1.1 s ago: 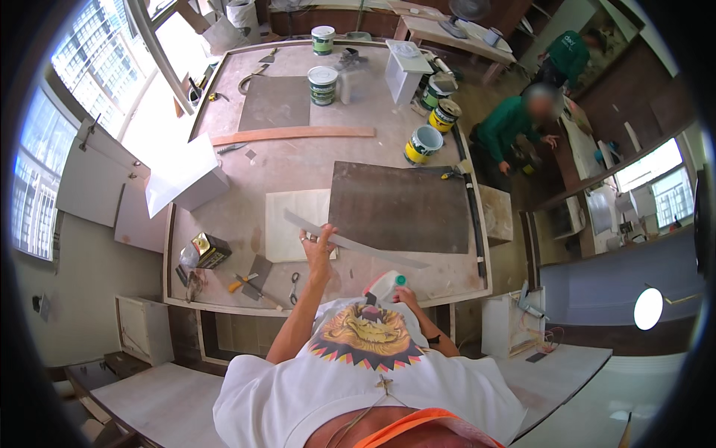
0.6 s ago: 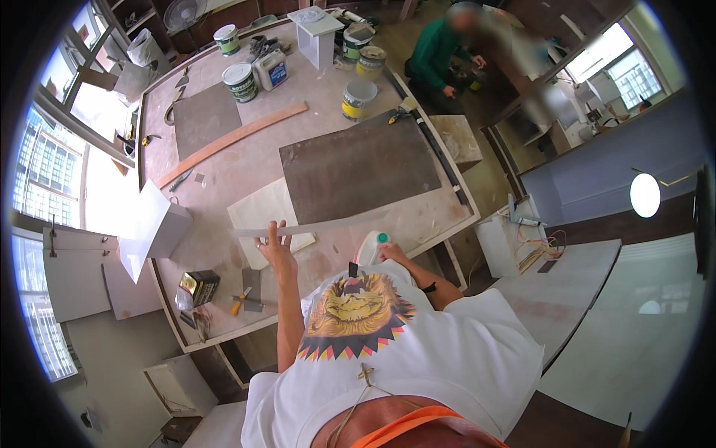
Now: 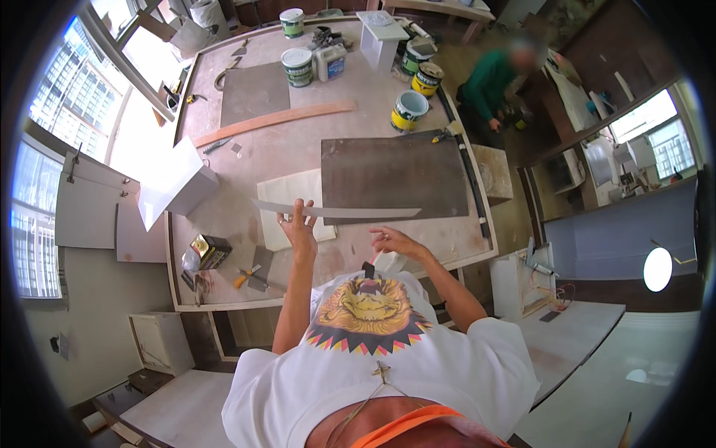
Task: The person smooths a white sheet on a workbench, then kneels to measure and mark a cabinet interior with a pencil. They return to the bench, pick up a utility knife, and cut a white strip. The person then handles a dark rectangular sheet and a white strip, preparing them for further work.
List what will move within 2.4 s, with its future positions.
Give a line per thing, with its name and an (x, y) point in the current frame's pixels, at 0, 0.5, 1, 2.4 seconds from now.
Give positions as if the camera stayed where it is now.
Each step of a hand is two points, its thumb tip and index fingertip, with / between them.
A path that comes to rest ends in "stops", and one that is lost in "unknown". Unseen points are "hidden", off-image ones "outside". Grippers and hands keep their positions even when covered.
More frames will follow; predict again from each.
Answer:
long thin grey-white strip: (336, 212) (349, 215) (349, 217) (362, 211)
left hand: (300, 203)/(282, 206) (315, 204)/(294, 200) (328, 205)/(305, 200) (326, 206)/(313, 204)
right hand: (377, 244)/(371, 232) (374, 213)/(358, 209) (384, 215)/(366, 216) (386, 210)/(374, 210)

